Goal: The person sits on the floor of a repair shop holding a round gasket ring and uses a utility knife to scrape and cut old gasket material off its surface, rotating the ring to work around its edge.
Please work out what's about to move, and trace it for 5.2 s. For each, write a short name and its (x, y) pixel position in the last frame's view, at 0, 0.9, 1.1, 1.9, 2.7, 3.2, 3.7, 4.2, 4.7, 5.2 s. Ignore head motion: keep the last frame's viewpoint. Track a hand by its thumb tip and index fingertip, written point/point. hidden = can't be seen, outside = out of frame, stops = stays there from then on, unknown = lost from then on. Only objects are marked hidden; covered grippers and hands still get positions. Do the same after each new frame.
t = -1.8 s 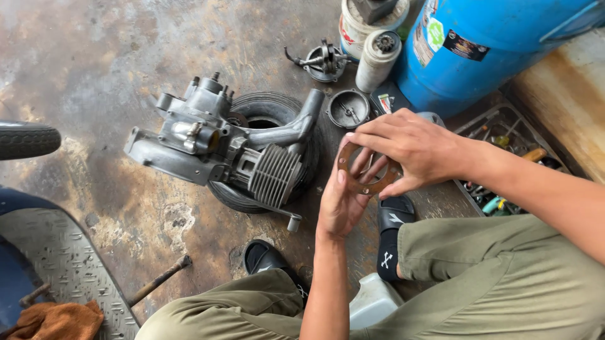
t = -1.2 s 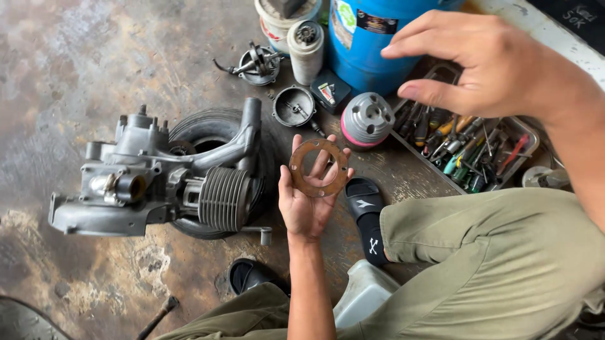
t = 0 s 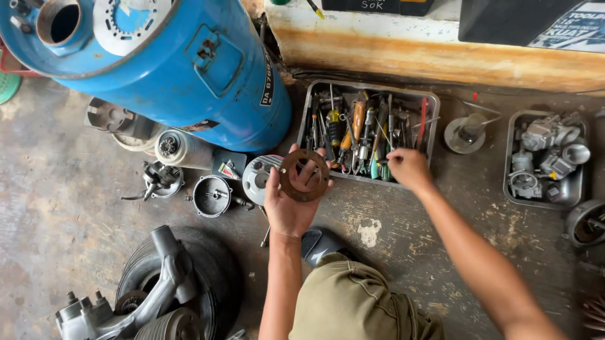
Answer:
brown copper gasket ring: (304, 176) (301, 171) (293, 177) (153, 310) outside outside outside outside outside outside
yellow utility knife: hidden (396, 139) (401, 149) (183, 219) outside outside outside outside outside outside
left hand: (270, 169)/(294, 144) (270, 163)/(295, 141) (258, 171)/(284, 147) (103, 333)/(123, 283) outside outside outside outside outside outside
right hand: (391, 161)/(385, 158) (391, 152)/(396, 157) (404, 152)/(396, 160) (196, 227)/(186, 228) outside outside outside outside outside outside

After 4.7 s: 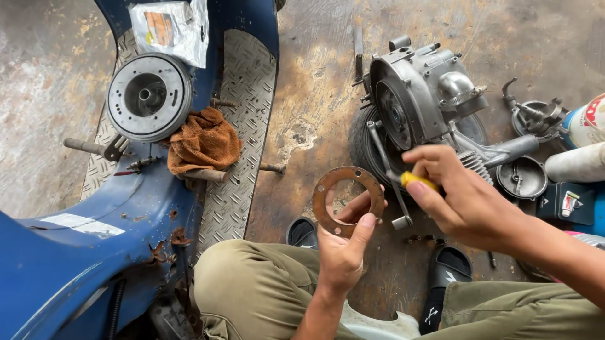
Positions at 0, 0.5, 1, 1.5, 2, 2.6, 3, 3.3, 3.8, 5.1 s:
brown copper gasket ring: (348, 201) (348, 202) (347, 206) (345, 206) (342, 208) stops
yellow utility knife: (419, 182) (405, 207) (407, 204) (403, 203) (401, 200) (399, 200) (395, 208) (399, 202) (397, 207) (394, 204)
left hand: (370, 222)/(338, 179) (372, 222)/(370, 200) (371, 225)/(371, 207) (369, 226)/(367, 208) (365, 229)/(364, 209) (364, 230)/(341, 188) (361, 230)/(354, 204) (363, 232)/(341, 189) (360, 232)/(335, 187) (360, 231)/(335, 189)
right hand: (414, 189)/(408, 160) (402, 213)/(413, 207) (406, 209)/(421, 207) (403, 206)/(412, 203) (402, 203)/(414, 201) (399, 205)/(409, 200) (396, 210)/(404, 205) (400, 206)/(410, 204) (396, 212)/(405, 207) (391, 210)/(408, 209)

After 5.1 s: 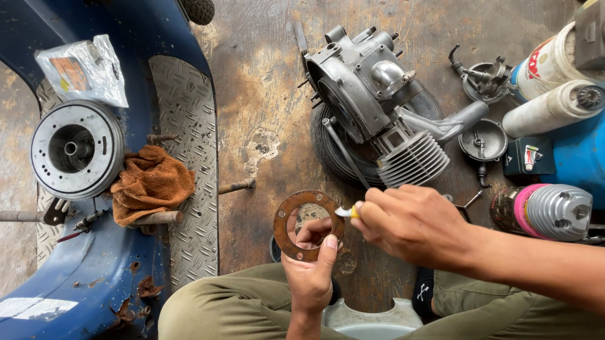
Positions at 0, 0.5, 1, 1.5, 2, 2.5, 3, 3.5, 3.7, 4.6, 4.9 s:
brown copper gasket ring: (309, 226) (316, 226) (320, 229) (319, 230) (318, 232) (317, 231) (318, 231) (318, 234) (317, 232) (321, 234) (326, 235)
yellow utility knife: (358, 212) (360, 206) (363, 211) (362, 209) (359, 206) (355, 211) (357, 216) (355, 215) (354, 213) (366, 197) (370, 194)
left hand: (333, 243)/(300, 204) (339, 244)/(306, 203) (343, 248)/(342, 225) (342, 248)/(339, 222) (340, 254)/(324, 215) (340, 252)/(336, 223) (340, 251)/(336, 225) (340, 253)/(338, 225) (340, 252)/(336, 226) (345, 255)/(339, 222) (346, 257)/(339, 222)
right hand: (357, 219)/(372, 215) (362, 213)/(366, 205) (369, 219)/(374, 215) (368, 217)/(374, 211) (364, 213)/(370, 209) (360, 215)/(367, 212) (362, 220)/(370, 217) (358, 215)/(369, 212) (358, 217)/(366, 213) (360, 205)/(361, 189) (362, 210)/(363, 188)

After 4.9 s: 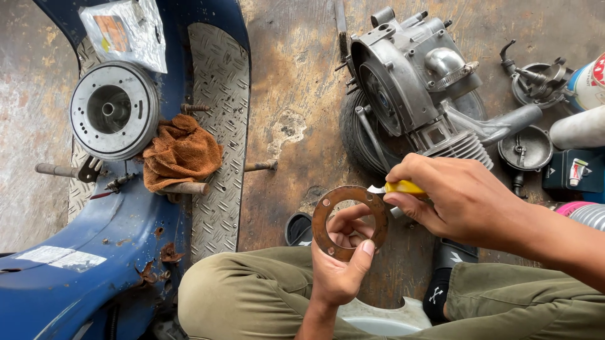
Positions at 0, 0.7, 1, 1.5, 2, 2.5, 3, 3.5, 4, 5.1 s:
brown copper gasket ring: (350, 223) (349, 205) (334, 195) stops
yellow utility knife: (405, 187) (413, 183) (410, 185) (387, 183) (375, 196) (377, 192) (419, 192) (420, 195) stops
left hand: (368, 248)/(365, 211) (367, 244)/(357, 191) (355, 223)/(340, 189) (344, 214)/(335, 190) (345, 216)/(335, 188) (344, 217)/(332, 189) (346, 215)/(334, 188) (347, 215)/(334, 187) (347, 215)/(331, 187) (346, 213)/(329, 184)
right hand: (393, 202)/(398, 180) (385, 188)/(385, 195) (399, 199)/(403, 180) (377, 190)/(394, 183) (372, 203)/(388, 203) (373, 195)/(389, 194) (369, 203)/(382, 200) (369, 204)/(384, 202) stops

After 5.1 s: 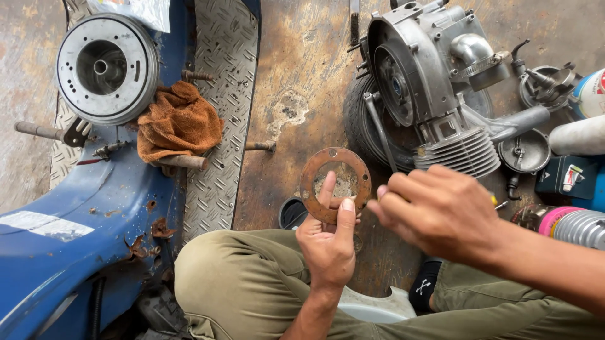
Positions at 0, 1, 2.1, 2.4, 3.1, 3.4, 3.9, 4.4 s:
yellow utility knife: (433, 200) (430, 199) (431, 199) (428, 202) (433, 198) (438, 190) (437, 187) (433, 197)
left hand: (351, 208)/(334, 177) (350, 206)/(338, 176) (352, 205)/(339, 177) (351, 205)/(339, 175) (352, 204)/(338, 176) (359, 212)/(343, 175) (360, 210)/(345, 177) (361, 209)/(347, 178)
right hand: (377, 202)/(394, 204) (375, 201)/(390, 202) (376, 203)/(391, 205) (374, 210)/(386, 207) (375, 198)/(391, 201) (381, 190)/(398, 193) (382, 186)/(399, 189) (380, 198)/(395, 198)

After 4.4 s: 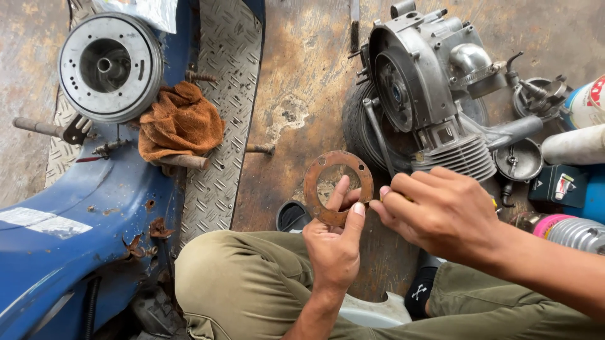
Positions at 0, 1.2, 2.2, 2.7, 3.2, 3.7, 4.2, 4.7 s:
right hand: (381, 201)/(395, 201) (380, 202)/(396, 203) (379, 196)/(398, 200) (379, 199)/(396, 203) (382, 189)/(400, 195) (382, 192)/(400, 198) (382, 187)/(401, 192) (384, 188)/(404, 195)

